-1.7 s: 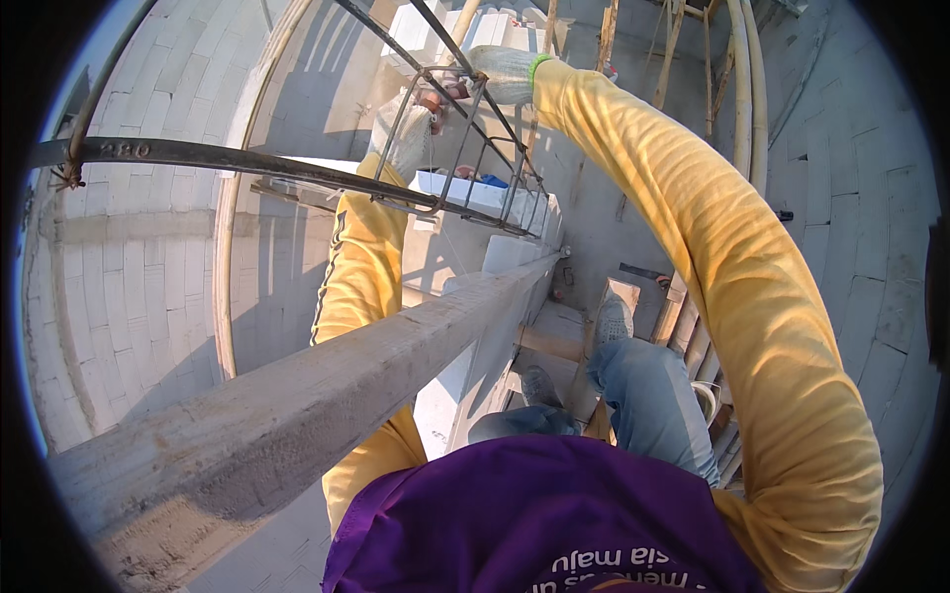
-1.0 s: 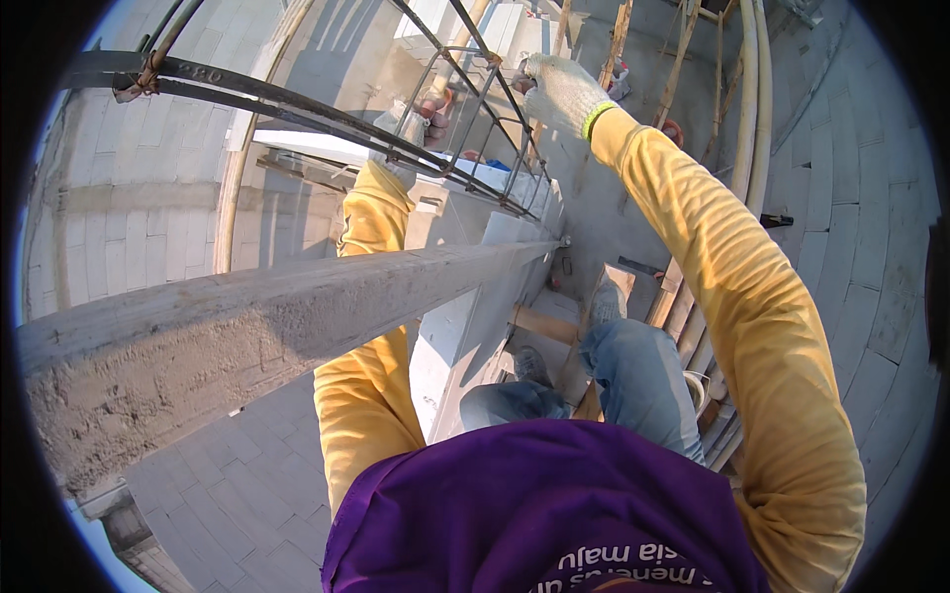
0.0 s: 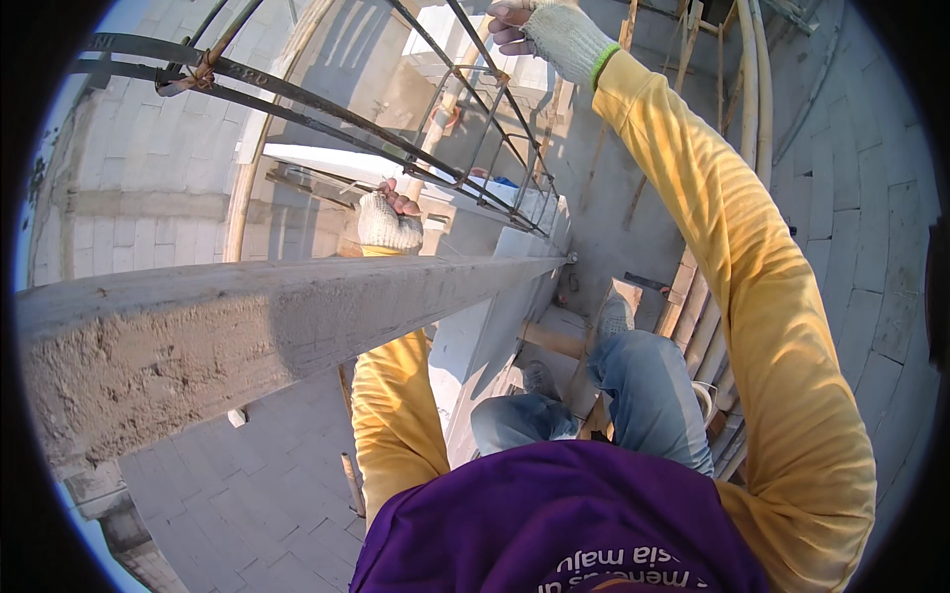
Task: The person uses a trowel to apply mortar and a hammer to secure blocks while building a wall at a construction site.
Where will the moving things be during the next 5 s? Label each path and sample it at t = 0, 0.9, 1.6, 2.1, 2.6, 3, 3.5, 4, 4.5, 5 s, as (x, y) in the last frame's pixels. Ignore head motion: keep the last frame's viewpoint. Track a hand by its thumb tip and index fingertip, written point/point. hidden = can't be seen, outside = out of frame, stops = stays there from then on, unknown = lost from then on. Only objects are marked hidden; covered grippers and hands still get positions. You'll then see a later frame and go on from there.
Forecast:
thin mason's string line: hidden (457, 191) (587, 180) (589, 309) (515, 327) (408, 297) (434, 274) (495, 195) (537, 175) (524, 150)
left hand: (381, 179)/(394, 176) (389, 169)/(393, 174) (453, 222)/(455, 209) (592, 322)/(581, 297) (501, 322)/(520, 298) (432, 308)/(447, 280) (425, 226)/(428, 214) (484, 185)/(495, 197) (506, 185)/(515, 200) (515, 188)/(524, 200)
right hand: (512, 10)/(502, 25) (465, 223)/(455, 232) (609, 186)/(599, 190) (638, 309)/(623, 319) (518, 370)/(513, 357) (424, 333)/(425, 315) (466, 318)/(459, 298) (512, 221)/(503, 201) (557, 146)/(570, 148) (547, 114)/(546, 95)

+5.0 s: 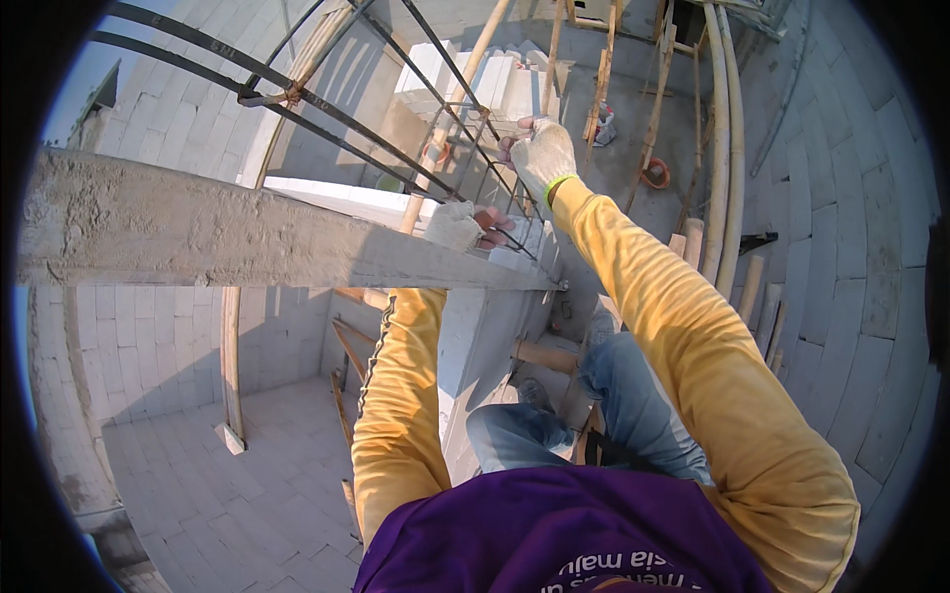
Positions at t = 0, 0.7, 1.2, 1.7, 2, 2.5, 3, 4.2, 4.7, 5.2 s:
thin mason's string line: (497, 178) (485, 156) (482, 146) (510, 148) (502, 156) (511, 160) (507, 152) hidden hidden hidden
left hand: (491, 210)/(500, 221) (445, 176)/(465, 165) (465, 153)/(480, 153) (460, 151)/(492, 153) (462, 150)/(494, 159) (455, 148)/(483, 159) (475, 159)/(494, 159) (372, 406)/(376, 389) (534, 558)/(537, 554) (601, 555)/(602, 555)
right hand: (515, 146)/(514, 129) (503, 139)/(490, 140) (499, 145)/(489, 149) (506, 162)/(509, 158) (506, 162)/(507, 159) (512, 171)/(513, 166) (517, 107)/(511, 115) (713, 244)/(703, 243) (727, 289)/(722, 287) (666, 260)/(663, 260)

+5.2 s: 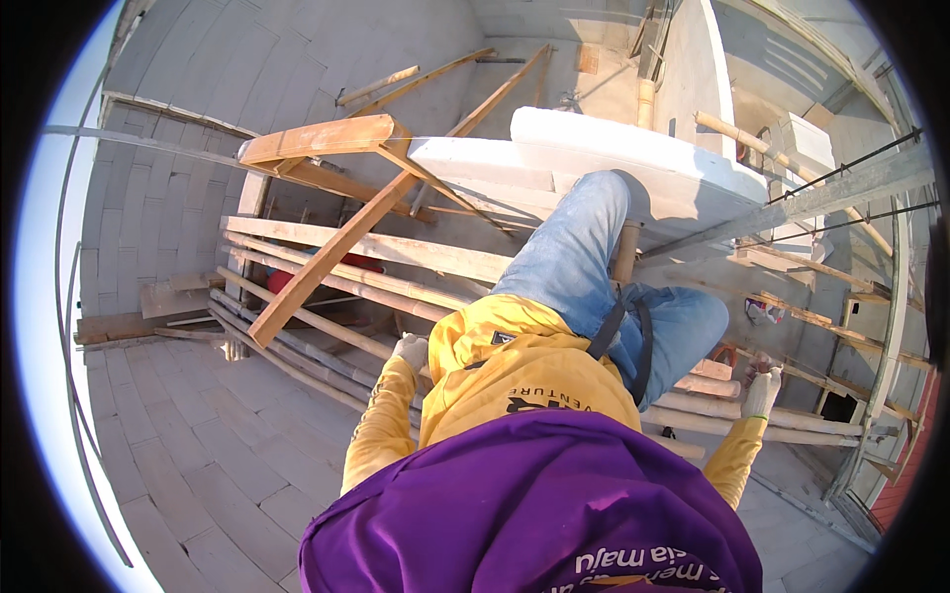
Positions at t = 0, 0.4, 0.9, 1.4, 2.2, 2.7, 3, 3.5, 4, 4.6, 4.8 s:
thin mason's string line: hidden hidden hidden hidden (573, 197) (498, 187) (509, 183) (541, 172) (540, 171) (533, 168) (530, 172)
left hand: (423, 349)/(422, 349) (430, 336)/(428, 335) (437, 303)/(441, 300) (444, 228)/(450, 229) (501, 167)/(516, 180) (526, 156)/(544, 182) (533, 155)/(552, 168) (528, 157)/(543, 152) stops
right hand: (764, 356)/(758, 355) (756, 352)/(750, 352) (751, 337)/(747, 337) (725, 333)/(717, 332) (728, 210)/(732, 210) (611, 149)/(623, 121) (610, 175)/(619, 130) (612, 176)/(608, 129) (596, 141)/(624, 135) stops

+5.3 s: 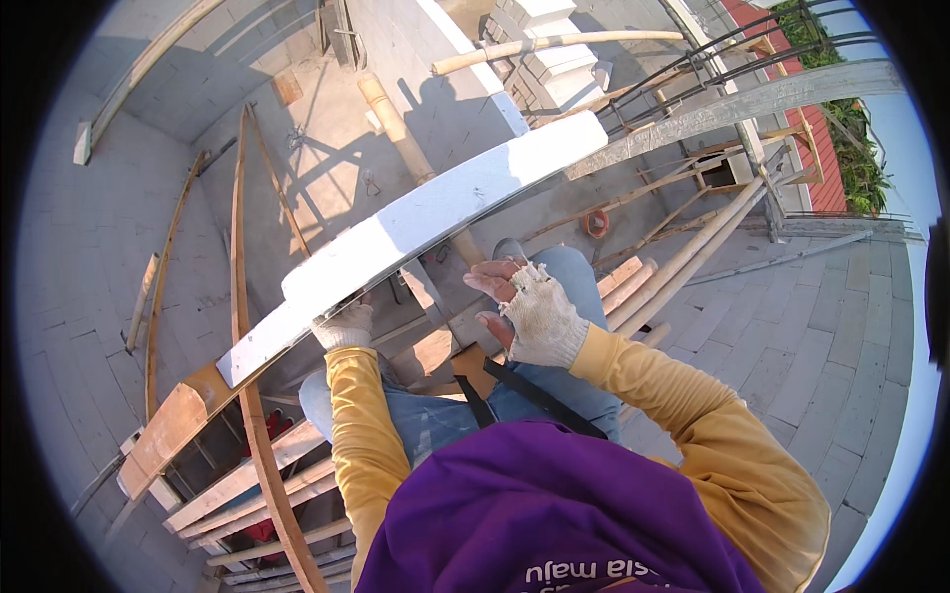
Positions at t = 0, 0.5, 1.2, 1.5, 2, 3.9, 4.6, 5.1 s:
thin mason's string line: (371, 289) (364, 292) (384, 341) (384, 341) (384, 341) hidden hidden hidden
left hand: (310, 297)/(329, 280) (295, 298)/(321, 280) (351, 342)/(360, 326) (368, 460)/(343, 457) (388, 426)/(338, 420) (536, 528)/(533, 517) (423, 592)/(430, 580) outside
right hand: (493, 315)/(476, 278) (536, 347)/(531, 316) (531, 332)/(526, 306) (529, 337)/(523, 312) (523, 290)/(508, 266) (402, 239)/(373, 227) (371, 234)/(363, 212) (270, 232)/(256, 226)

